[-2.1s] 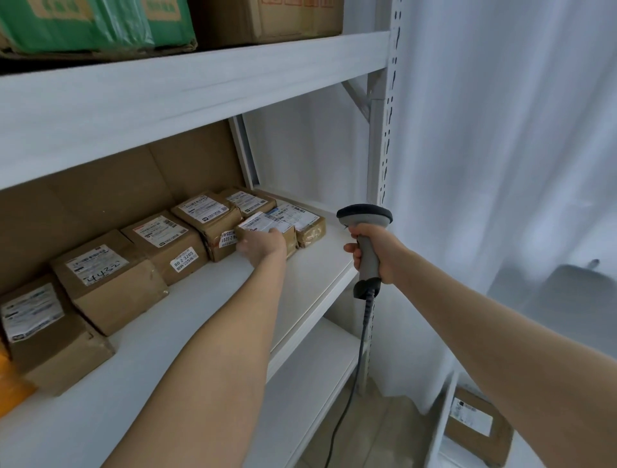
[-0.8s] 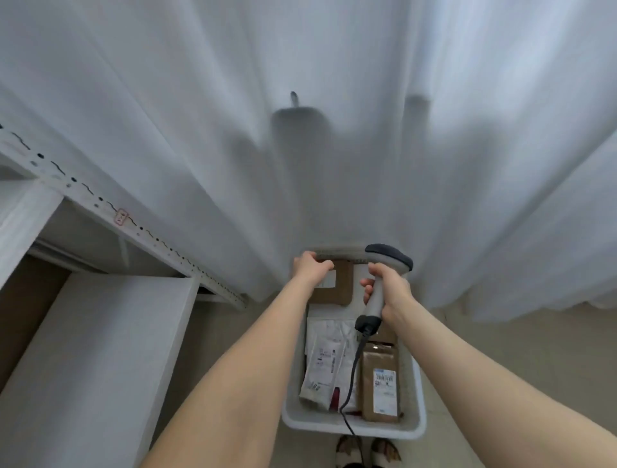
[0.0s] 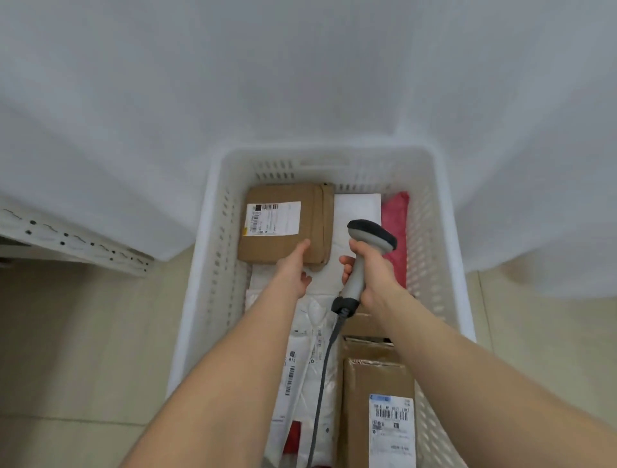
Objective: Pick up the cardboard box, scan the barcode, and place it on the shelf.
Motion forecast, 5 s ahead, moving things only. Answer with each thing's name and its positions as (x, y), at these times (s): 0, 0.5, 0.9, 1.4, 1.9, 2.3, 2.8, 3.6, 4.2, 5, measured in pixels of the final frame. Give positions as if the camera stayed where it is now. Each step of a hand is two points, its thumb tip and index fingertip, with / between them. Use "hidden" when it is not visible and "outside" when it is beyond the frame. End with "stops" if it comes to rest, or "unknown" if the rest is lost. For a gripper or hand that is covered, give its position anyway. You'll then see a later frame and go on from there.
grey corded barcode scanner: (361, 263) (358, 254) (381, 252) hidden hidden hidden hidden hidden hidden hidden
large square cardboard box: (287, 224) (287, 217) (303, 226) outside hidden hidden hidden hidden hidden hidden
left hand: (314, 235)/(305, 253) (297, 230)/(296, 244) (304, 242)/(288, 245) unknown
right hand: (346, 244)/(346, 250) (344, 237)/(344, 242) (359, 225)/(357, 235) unknown

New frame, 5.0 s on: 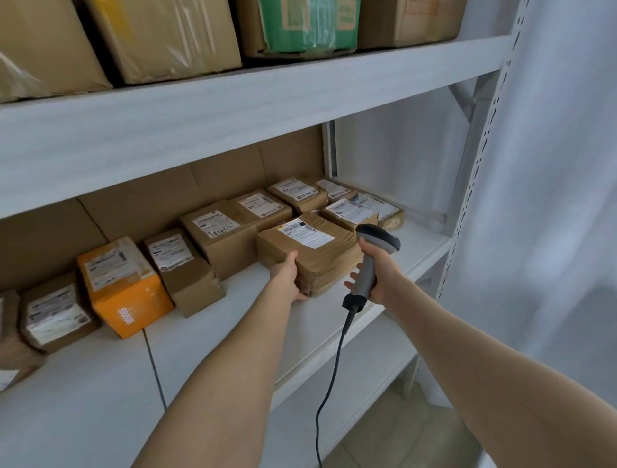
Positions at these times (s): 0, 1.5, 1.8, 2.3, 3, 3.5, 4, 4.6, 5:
grey corded barcode scanner: (369, 264) outside outside outside outside outside outside outside outside
left hand: (300, 250)/(289, 264) outside/(595, 357) outside outside outside outside outside outside outside
right hand: (352, 242)/(358, 258) outside outside outside outside outside outside outside outside

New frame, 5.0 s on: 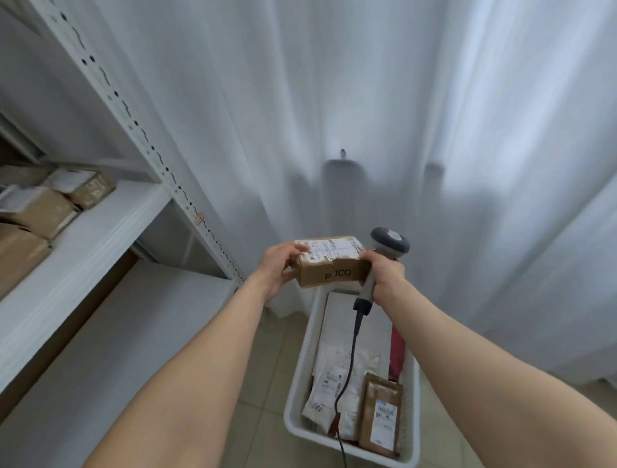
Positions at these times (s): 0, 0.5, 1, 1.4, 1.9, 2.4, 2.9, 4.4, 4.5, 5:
grey corded barcode scanner: (377, 267) (406, 274) (396, 321) (366, 332) (260, 372) (196, 381) (152, 390) outside outside outside
small cardboard box with printed letters: (331, 262) (322, 275) (312, 312) (285, 308) (165, 304) (155, 305) (130, 307) outside outside outside
left hand: (298, 257)/(309, 250) (291, 267)/(293, 256) (287, 252)/(240, 236) (284, 326)/(280, 310) (162, 325)/(159, 301) (148, 328)/(148, 307) (121, 334)/(126, 314) outside outside outside
right hand: (355, 254)/(370, 258) (380, 256)/(388, 253) (358, 316)/(372, 302) (330, 318)/(346, 315) (206, 362)/(216, 360) (150, 367)/(150, 378) (100, 383)/(101, 382) outside outside outside

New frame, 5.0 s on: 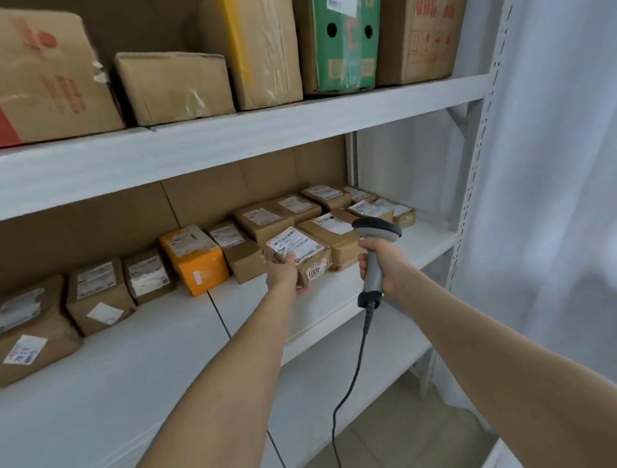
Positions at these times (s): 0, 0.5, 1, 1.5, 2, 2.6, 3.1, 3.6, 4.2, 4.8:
grey corded barcode scanner: (374, 259) (350, 249) (354, 251) (389, 261) (610, 364) outside outside outside outside outside
left hand: (293, 251)/(291, 262) (300, 260)/(293, 261) (303, 264)/(294, 262) (333, 236)/(320, 226) (511, 296)/(489, 276) outside outside outside outside outside
right hand: (358, 248)/(360, 249) (338, 244)/(340, 243) (341, 242)/(344, 244) (375, 248)/(378, 249) (591, 326)/(580, 340) outside outside outside outside outside

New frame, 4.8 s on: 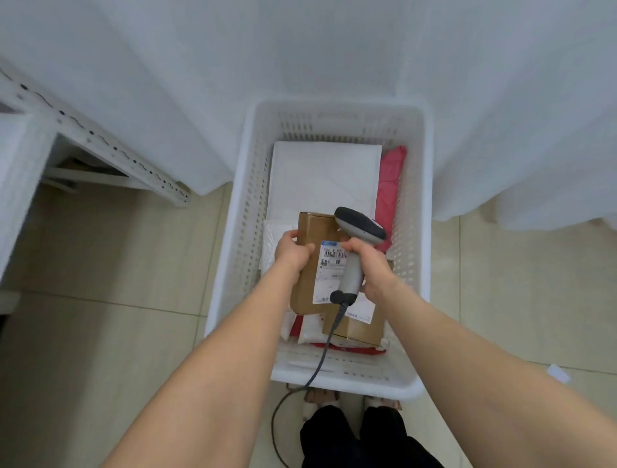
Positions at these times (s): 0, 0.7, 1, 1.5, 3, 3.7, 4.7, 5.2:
grey corded barcode scanner: (354, 253) outside hidden hidden hidden hidden hidden hidden
long taped cardboard box with blue-marked label: (326, 263) outside hidden hidden hidden hidden hidden hidden
left hand: (312, 245)/(300, 234) outside unknown
right hand: (341, 248)/(342, 247) outside unknown

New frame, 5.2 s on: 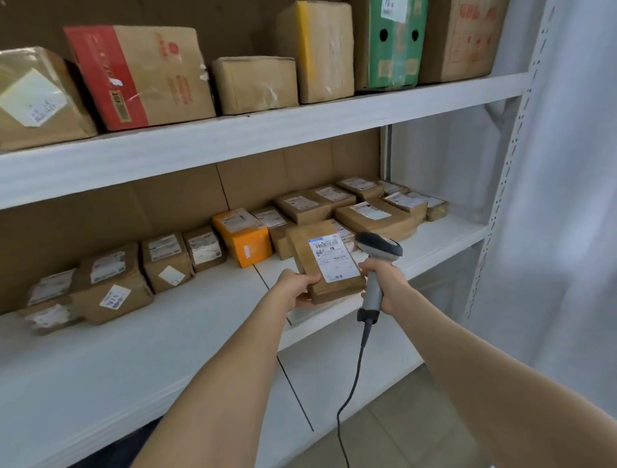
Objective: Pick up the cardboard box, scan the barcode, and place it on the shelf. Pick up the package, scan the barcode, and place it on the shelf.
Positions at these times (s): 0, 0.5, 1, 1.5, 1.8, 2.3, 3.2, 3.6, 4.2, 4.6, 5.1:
grey corded barcode scanner: (375, 274) (354, 265) (351, 260) (353, 265) (387, 271) (586, 370) outside outside outside outside outside
left hand: (320, 279)/(313, 279) (317, 274)/(312, 278) (315, 267)/(310, 269) (314, 262)/(305, 258) (339, 252)/(326, 244) (505, 314)/(482, 293) outside outside outside outside (614, 380)/(596, 379)
right hand: (356, 268)/(365, 270) (339, 259)/(348, 263) (338, 255)/(346, 259) (340, 256)/(349, 262) (370, 260)/(380, 264) (574, 338)/(567, 347) outside outside outside outside outside

